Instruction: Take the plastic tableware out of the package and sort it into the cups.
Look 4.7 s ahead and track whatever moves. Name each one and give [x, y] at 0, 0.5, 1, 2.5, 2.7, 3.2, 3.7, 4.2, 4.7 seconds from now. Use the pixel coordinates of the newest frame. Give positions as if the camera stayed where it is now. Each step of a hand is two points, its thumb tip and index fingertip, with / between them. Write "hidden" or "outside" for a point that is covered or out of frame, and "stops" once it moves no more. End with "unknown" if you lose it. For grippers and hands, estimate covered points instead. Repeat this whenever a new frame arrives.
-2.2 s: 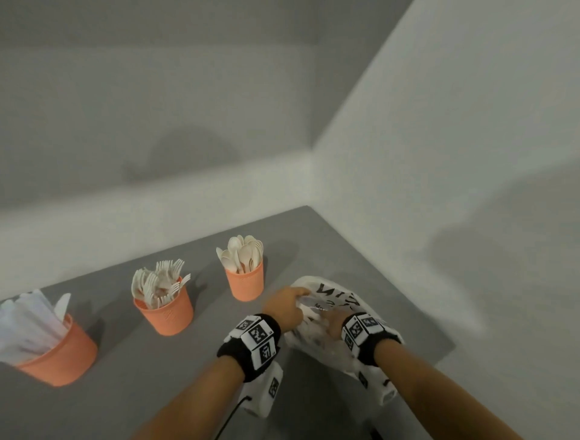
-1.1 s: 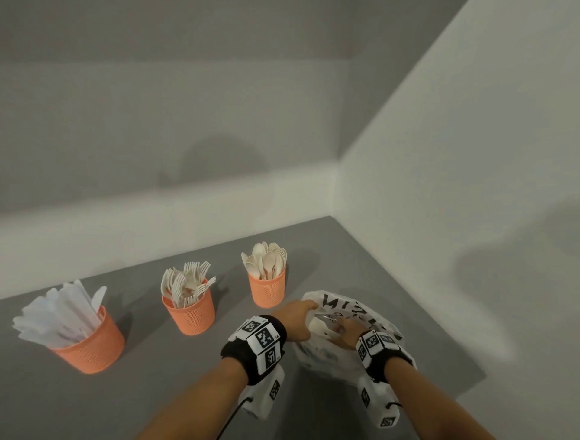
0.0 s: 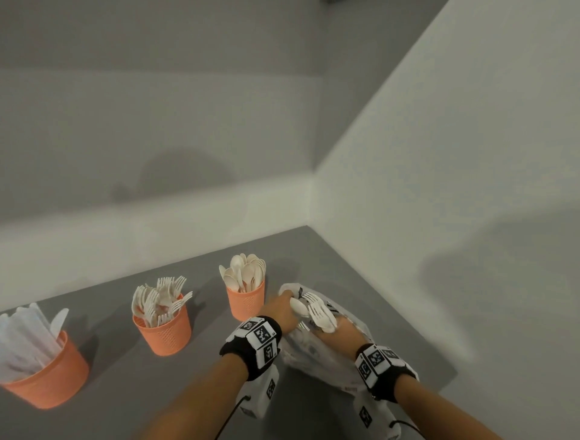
translucent plastic bag with black lettering: [326, 347] [306, 313] stops
bunch of white plastic cutlery, mostly spoons: [320, 315] [327, 269] [238, 263] [134, 304] [143, 305] [140, 305] [134, 297] [163, 303] [228, 273]
white plastic knife: hidden hidden hidden [101, 294] [22, 280] [20, 332] hidden hidden hidden
white plastic fork: hidden hidden hidden hidden hidden hidden hidden [158, 281] [117, 257]
left hand: [300, 315]/[295, 298] [282, 278]/[289, 279] [204, 275]/[242, 279] [62, 270]/[61, 273] outside [19, 332]/[15, 328] [110, 272]/[109, 269] [140, 270]/[147, 263] [94, 226]/[99, 221]
right hand: [310, 325]/[319, 313] [308, 264]/[318, 280] [211, 258]/[217, 265] [117, 285]/[124, 308] [131, 287]/[124, 307] [130, 290]/[118, 308] [123, 299]/[119, 308] [151, 298]/[150, 317] [218, 262]/[210, 272]

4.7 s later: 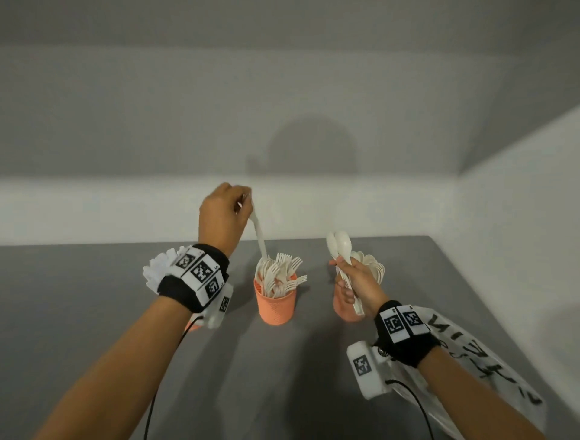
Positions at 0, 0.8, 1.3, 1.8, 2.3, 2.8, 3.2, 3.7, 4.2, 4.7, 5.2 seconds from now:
bunch of white plastic cutlery, mostly spoons: [346, 270] [329, 271] [327, 277] [342, 277] [341, 277] [367, 244] [377, 241] [368, 250] [387, 244] [375, 268] hidden
white plastic fork: hidden hidden hidden hidden [305, 232] [244, 257] [253, 255] [269, 272] hidden hidden hidden
left hand: [247, 196]/[250, 193] [290, 238]/[285, 233] [308, 245]/[315, 248] [324, 251]/[324, 234] [286, 210]/[290, 212] [233, 229]/[231, 231] [245, 237]/[243, 232] [273, 263]/[267, 261] [280, 266]/[265, 251] [279, 269]/[266, 256] [300, 268]/[284, 249]
right hand: [338, 256]/[329, 263] [322, 256]/[310, 262] [319, 260]/[310, 272] [330, 262]/[327, 280] [337, 257]/[324, 274] [367, 234]/[359, 237] [387, 222]/[369, 240] [379, 230]/[365, 257] [389, 223]/[378, 244] [366, 250]/[375, 258] [347, 256]/[362, 244]

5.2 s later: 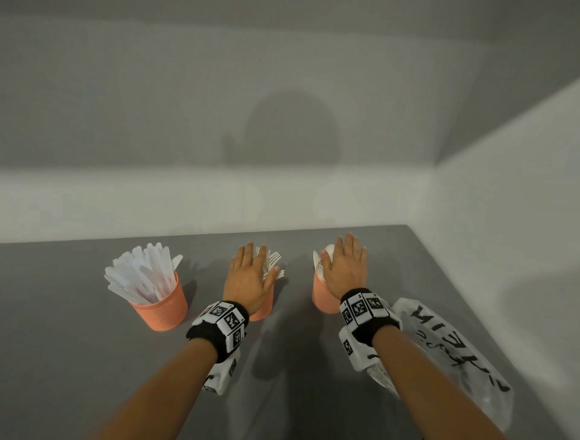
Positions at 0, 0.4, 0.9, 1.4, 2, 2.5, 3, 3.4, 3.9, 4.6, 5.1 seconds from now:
translucent plastic bag with black lettering: [446, 358] [446, 358] [448, 384] [442, 393] [443, 394] [432, 399] [430, 392] [419, 387] [432, 377] [443, 388] [435, 381]
bunch of white plastic cutlery, mostly forks: hidden hidden hidden hidden [394, 354] [382, 361] [388, 354] [382, 364] [405, 352] [406, 345] [421, 336]
left hand: [277, 265]/[261, 244] [284, 254]/[267, 230] [409, 325]/[408, 324] [376, 357]/[398, 347] [375, 349]/[392, 331] [370, 360]/[386, 335] [372, 338]/[376, 321] [367, 358]/[366, 329] [371, 326]/[371, 307] [394, 337]/[406, 327] [387, 321]/[395, 307]
right hand: [326, 251]/[341, 237] [335, 240]/[342, 241] [425, 351]/[425, 358] [395, 370]/[397, 345] [393, 378]/[396, 351] [380, 379]/[385, 352] [395, 376]/[393, 356] [402, 369]/[399, 366] [408, 367]/[412, 336] [409, 359]/[405, 340] [409, 351]/[404, 342]

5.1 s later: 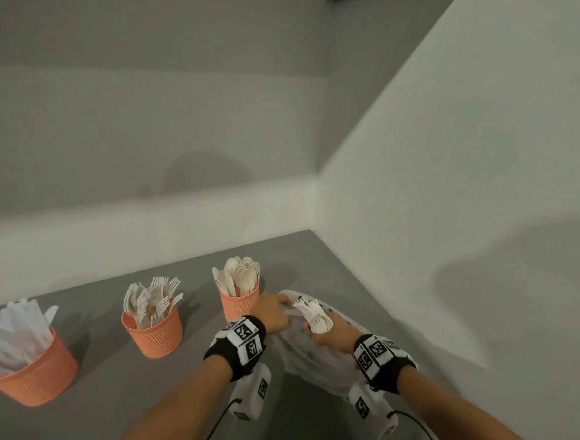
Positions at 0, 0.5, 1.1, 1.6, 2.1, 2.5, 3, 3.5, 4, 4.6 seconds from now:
translucent plastic bag with black lettering: [322, 349] [325, 336] [285, 319] stops
bunch of white plastic cutlery, mostly forks: [314, 318] [340, 252] [188, 286] [107, 325] [112, 319] [121, 319] [124, 316] [129, 312] [124, 314] [118, 317]
white plastic knife: hidden hidden hidden hidden hidden [103, 310] [109, 304] [7, 266] outside hidden
left hand: [285, 313]/[292, 299] [290, 294]/[289, 276] [152, 288]/[196, 298] [120, 309]/[120, 308] [69, 273]/[82, 279] [86, 275]/[83, 282] [92, 274]/[93, 276] outside outside [63, 261]/[67, 263]
right hand: [307, 334]/[302, 327] [324, 244]/[324, 235] [165, 286]/[166, 275] [91, 354]/[86, 345] [95, 329]/[83, 330] [105, 321]/[89, 327] [108, 299]/[96, 320] [105, 300]/[105, 315] [97, 305]/[99, 317] [95, 315]/[93, 326]

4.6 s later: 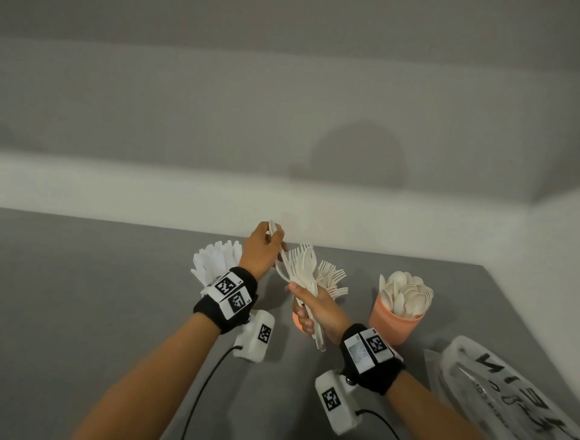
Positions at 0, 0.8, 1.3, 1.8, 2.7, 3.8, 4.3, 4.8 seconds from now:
bunch of white plastic cutlery, mostly forks: [305, 290] [322, 295] [331, 276] [338, 287] [350, 288] [338, 270] [344, 279] [344, 279]
small bunch of white plastic forks: hidden hidden hidden [314, 289] [321, 289] [318, 270] [313, 278] [313, 258]
left hand: [281, 228]/[281, 229] [305, 268]/[317, 283] [337, 265]/[326, 259] [338, 274]/[340, 276] [347, 278]/[345, 282] [338, 264]/[339, 274] [321, 265]/[331, 273] [335, 253]/[335, 249]
right hand: [290, 281]/[286, 289] [309, 282]/[300, 289] [318, 280]/[315, 277] [329, 293]/[319, 279] [345, 275]/[330, 284] [335, 277]/[326, 271] [346, 275]/[330, 275] [347, 274]/[339, 289]

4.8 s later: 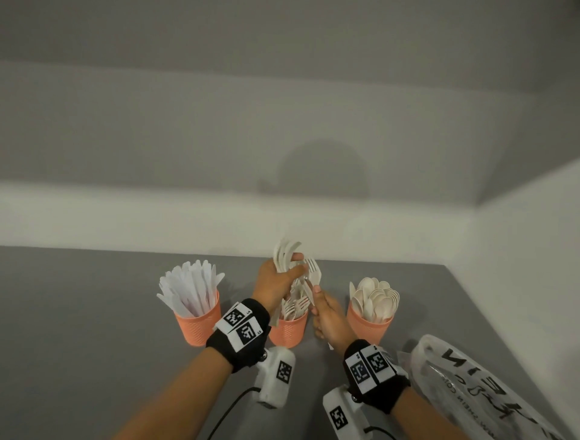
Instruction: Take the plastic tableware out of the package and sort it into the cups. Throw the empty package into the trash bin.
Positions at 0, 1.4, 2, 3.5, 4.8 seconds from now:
small bunch of white plastic forks: [283, 272] [251, 267] [269, 273] hidden hidden
white plastic spoon: hidden [416, 283] [392, 305] hidden hidden
left hand: [304, 265]/[303, 261] [259, 241]/[264, 260] [282, 253]/[285, 263] [320, 295]/[296, 268] unknown
right hand: [317, 285]/[309, 300] [402, 292]/[400, 284] [396, 308]/[383, 296] [345, 291]/[356, 273] unknown

